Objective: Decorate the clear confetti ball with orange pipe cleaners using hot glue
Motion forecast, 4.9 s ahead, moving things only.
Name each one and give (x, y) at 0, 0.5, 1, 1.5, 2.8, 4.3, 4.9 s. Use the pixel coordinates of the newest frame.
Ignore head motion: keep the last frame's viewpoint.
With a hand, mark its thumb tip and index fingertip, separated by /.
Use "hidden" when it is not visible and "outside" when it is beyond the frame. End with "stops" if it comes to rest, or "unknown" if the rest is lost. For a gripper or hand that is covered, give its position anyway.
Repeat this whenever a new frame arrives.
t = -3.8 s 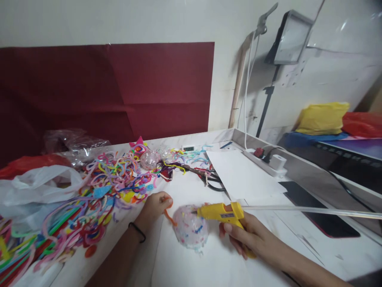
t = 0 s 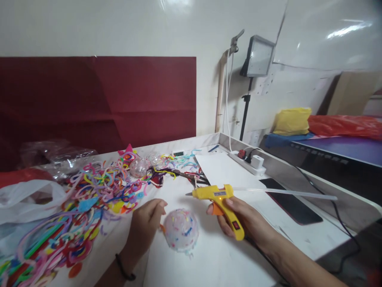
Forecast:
yellow hot glue gun: (220, 196) (220, 191) (211, 200) (214, 193) (214, 186) stops
curled orange pipe cleaner: (162, 228) (157, 214) (159, 217) (164, 218) (170, 223) (170, 223) (173, 225)
left hand: (163, 203)/(167, 210) (158, 210)/(159, 203) (158, 210)/(161, 214) (163, 210)/(167, 217) (166, 215)/(168, 225) (169, 211)/(172, 223) (171, 215)/(172, 231)
right hand: (224, 198)/(210, 210) (217, 193)/(214, 202) (210, 204)/(208, 221) (212, 190)/(212, 205) (189, 209)/(191, 211) (167, 218)/(174, 219) (170, 218)/(177, 222)

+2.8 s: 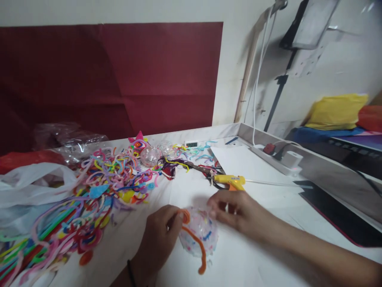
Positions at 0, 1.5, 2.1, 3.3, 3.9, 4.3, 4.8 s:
curled orange pipe cleaner: (186, 222) (188, 226) (191, 229) (192, 220) (194, 221) (194, 219) (193, 217)
left hand: (181, 214)/(183, 225) (187, 212)/(189, 224) (189, 216)/(189, 234) (190, 220)/(186, 240) (192, 220)/(190, 234) (191, 215)/(188, 228) (192, 217)/(189, 228)
right hand: (211, 211)/(212, 213) (187, 223)/(193, 222) (190, 222)/(196, 225) (192, 233)/(196, 227) (194, 223)/(196, 228) (196, 218)/(199, 222) (195, 220)/(195, 220)

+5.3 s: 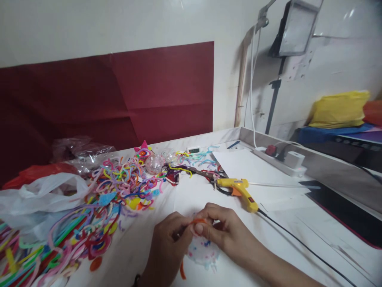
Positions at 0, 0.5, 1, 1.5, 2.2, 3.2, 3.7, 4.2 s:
curled orange pipe cleaner: (197, 224) (198, 222) (196, 227) (195, 229) (198, 228) (201, 237) (198, 227) (197, 227)
left hand: (193, 226)/(198, 235) (192, 222)/(192, 245) (191, 223)/(194, 238) (190, 223)/(189, 244) (192, 223)/(192, 244) (195, 231)/(193, 249) (192, 223)/(192, 248) (191, 222)/(190, 247)
right hand: (194, 225)/(196, 231) (196, 217)/(198, 221) (194, 228)/(199, 233) (193, 232)/(200, 233) (194, 238)/(199, 230) (193, 233)/(202, 235) (199, 221)/(203, 225) (197, 230)/(203, 228)

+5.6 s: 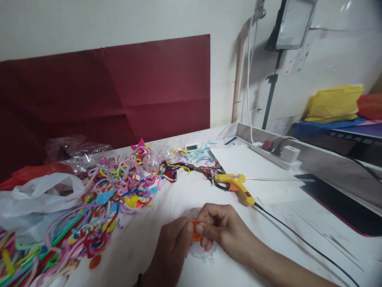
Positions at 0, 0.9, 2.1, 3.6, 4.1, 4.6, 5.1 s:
curled orange pipe cleaner: (196, 231) (196, 225) (192, 222) (195, 221) (194, 218) (192, 228) (207, 230)
left hand: (191, 222)/(190, 249) (190, 225)/(198, 233) (191, 215)/(189, 227) (194, 213)/(192, 230) (195, 213)/(195, 221) (196, 223)/(194, 222) (202, 227)/(200, 227)
right hand: (192, 230)/(199, 231) (194, 222)/(199, 223) (194, 225)/(197, 221) (195, 224)/(201, 231) (198, 212)/(196, 215) (195, 232)/(198, 224) (204, 228)/(206, 224)

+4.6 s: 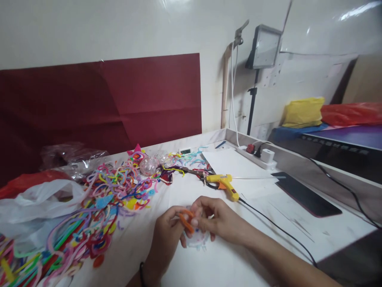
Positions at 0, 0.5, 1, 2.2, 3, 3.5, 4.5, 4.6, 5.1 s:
curled orange pipe cleaner: (187, 220) (200, 221) (196, 223) (191, 220) (187, 211) (182, 215) (176, 211) stops
left hand: (191, 216)/(189, 216) (196, 217)/(195, 219) (193, 215)/(191, 223) (186, 214)/(186, 214) (176, 205)/(177, 208) (187, 216)/(189, 204) (182, 210)/(181, 200) stops
right hand: (190, 221)/(193, 216) (198, 218)/(199, 216) (201, 223)/(199, 215) (199, 220)/(196, 219) (192, 206)/(193, 203) (188, 202)/(192, 204) (227, 186)/(231, 187) (227, 187)/(231, 187) (222, 190)/(229, 189)

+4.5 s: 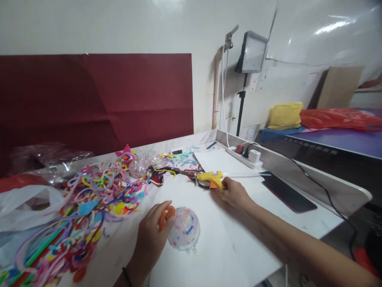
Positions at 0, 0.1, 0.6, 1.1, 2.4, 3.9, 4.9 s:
yellow hot glue gun: (214, 178) (214, 176) (213, 179) (220, 194) (213, 216) stops
right hand: (218, 187)/(221, 188) (217, 188)/(221, 188) (212, 192)/(219, 190) (213, 207)/(215, 209) (206, 234)/(223, 244) (208, 230)/(221, 240) (208, 229)/(217, 233)

